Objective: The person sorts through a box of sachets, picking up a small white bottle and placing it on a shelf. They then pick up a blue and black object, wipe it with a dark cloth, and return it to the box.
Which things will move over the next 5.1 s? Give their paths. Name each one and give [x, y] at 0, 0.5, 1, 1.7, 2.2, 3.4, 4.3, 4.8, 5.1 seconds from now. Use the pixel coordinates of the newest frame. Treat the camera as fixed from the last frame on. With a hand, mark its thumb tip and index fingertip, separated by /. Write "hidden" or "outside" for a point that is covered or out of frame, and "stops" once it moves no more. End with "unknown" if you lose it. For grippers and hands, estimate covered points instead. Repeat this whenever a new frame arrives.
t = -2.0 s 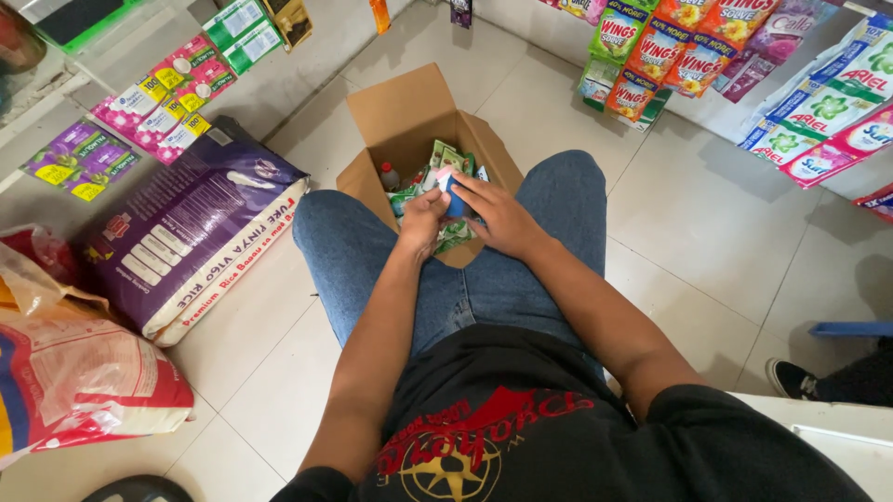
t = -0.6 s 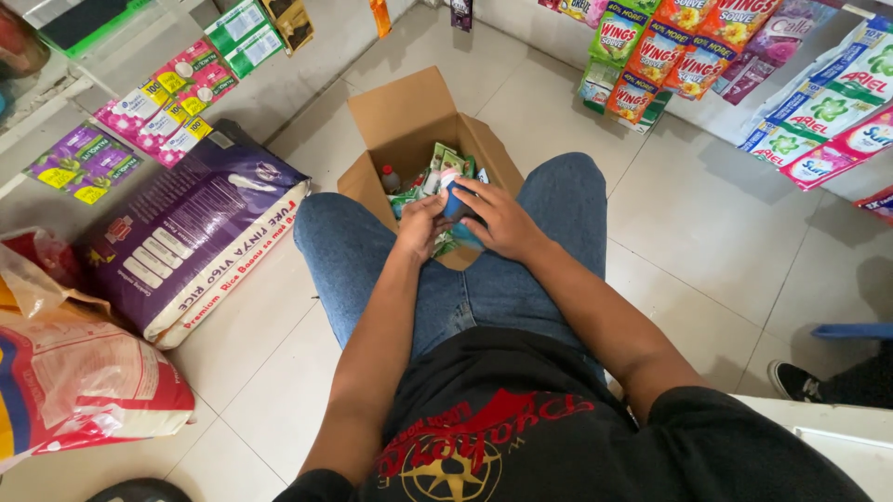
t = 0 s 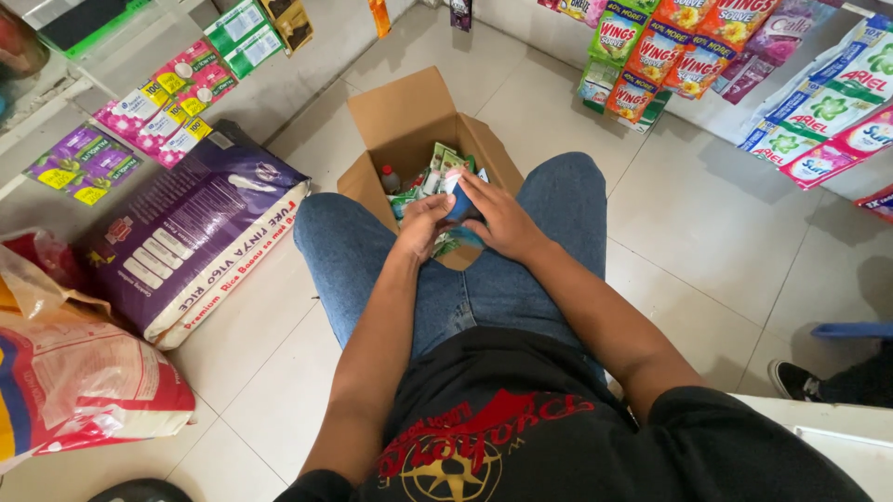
small white bottle with pink cap: [453, 185] [457, 187] [458, 189] [458, 190] [458, 190] [456, 190] [457, 190] [426, 179] [129, 111]
blue and black cloth: [460, 205] [464, 206] [465, 210] [465, 213] [464, 215] [465, 212] [465, 215] [441, 207] [170, 134]
left hand: [451, 196]/[458, 197] [455, 199]/[462, 197] [454, 198]/[466, 198] [452, 197]/[463, 198] [447, 195]/[461, 197] [448, 194]/[461, 199] [447, 196]/[458, 197] [417, 188]/[431, 181] [135, 117]/[161, 98]
right hand: [465, 227]/[458, 178] [466, 229]/[462, 174] [459, 232]/[456, 183] [458, 233]/[460, 188] [459, 233]/[457, 192] [457, 231]/[462, 185] [462, 230]/[460, 193] [440, 217]/[428, 177] [218, 160]/[164, 120]

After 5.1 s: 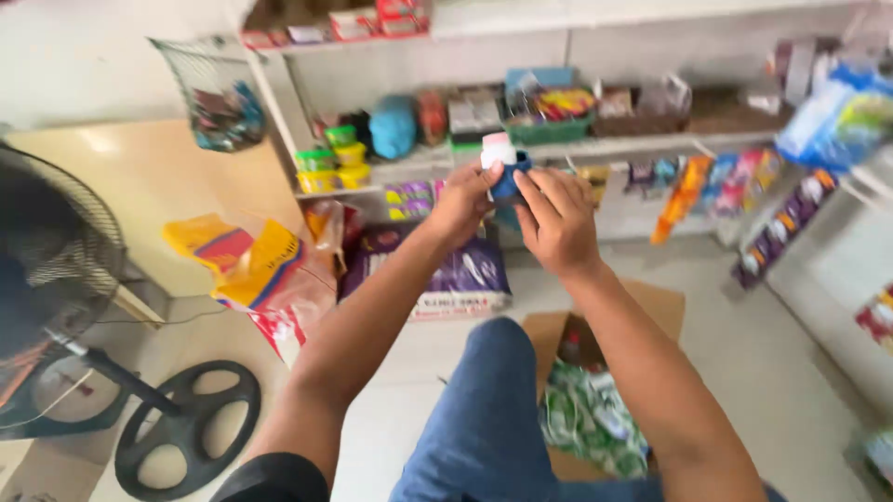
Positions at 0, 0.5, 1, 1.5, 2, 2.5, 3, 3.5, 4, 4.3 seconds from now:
small white bottle with pink cap: [498, 158] outside outside hidden hidden hidden outside outside outside outside
blue and black cloth: [512, 181] outside hidden hidden hidden outside outside outside outside [416, 24]
left hand: [499, 162]/[517, 161] outside outside unknown
right hand: [519, 208]/[518, 175] outside unknown

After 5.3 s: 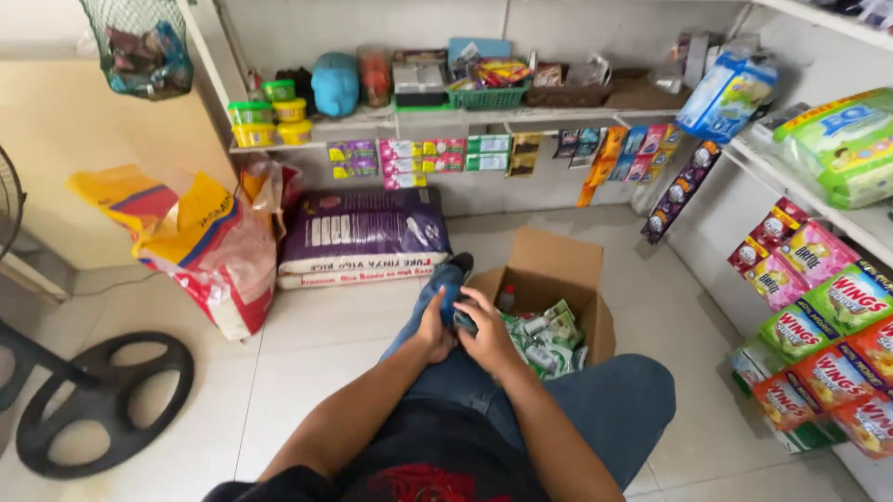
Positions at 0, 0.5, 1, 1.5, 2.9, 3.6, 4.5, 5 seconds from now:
small white bottle with pink cap: hidden hidden [434, 289] [448, 306] [462, 298] [458, 268] hidden hidden
blue and black cloth: [456, 307] [445, 297] [446, 300] [459, 288] [476, 284] [482, 264] hidden hidden
left hand: [443, 291]/[469, 298] [432, 278]/[459, 288] [432, 283]/[454, 291] [445, 293]/[458, 288] [455, 294]/[466, 302] [463, 280]/[457, 272] unknown
right hand: [458, 332]/[456, 305] [457, 322]/[445, 315] [457, 318]/[449, 301] [465, 304]/[467, 283] [463, 292]/[467, 284] [472, 266]/[480, 262] unknown

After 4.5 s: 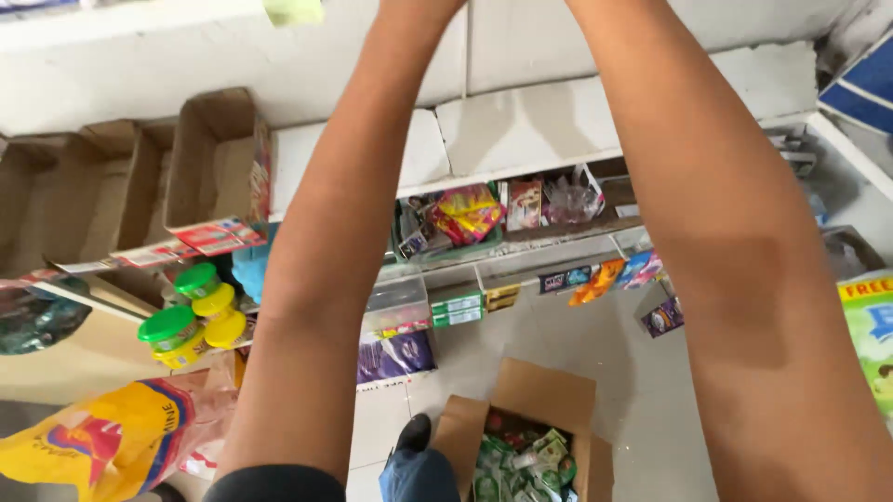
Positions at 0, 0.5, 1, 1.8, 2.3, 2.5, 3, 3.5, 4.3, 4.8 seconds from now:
blue and black cloth: hidden hidden [754, 278] outside outside outside outside outside outside outside
small white bottle with lavender cap: [548, 457] [548, 457] [548, 457] [548, 457] [548, 457] [550, 499] outside outside outside outside

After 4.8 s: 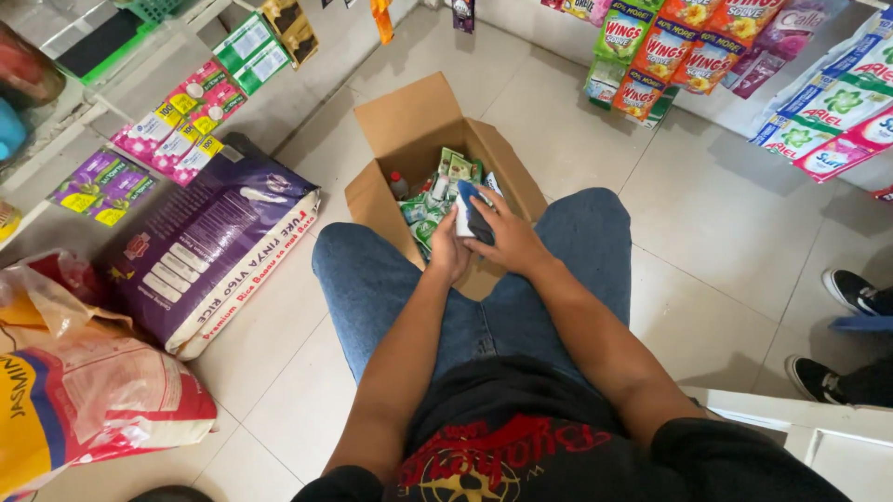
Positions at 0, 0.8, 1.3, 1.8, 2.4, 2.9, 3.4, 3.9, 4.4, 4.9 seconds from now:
right hand: [466, 246]/[467, 205] [467, 236]/[465, 212] [471, 231]/[469, 210] [472, 232]/[471, 213] [469, 242]/[464, 223] [473, 233]/[471, 208] [471, 239]/[472, 203] [469, 249]/[466, 201] [475, 246]/[472, 197] [476, 246]/[465, 208]

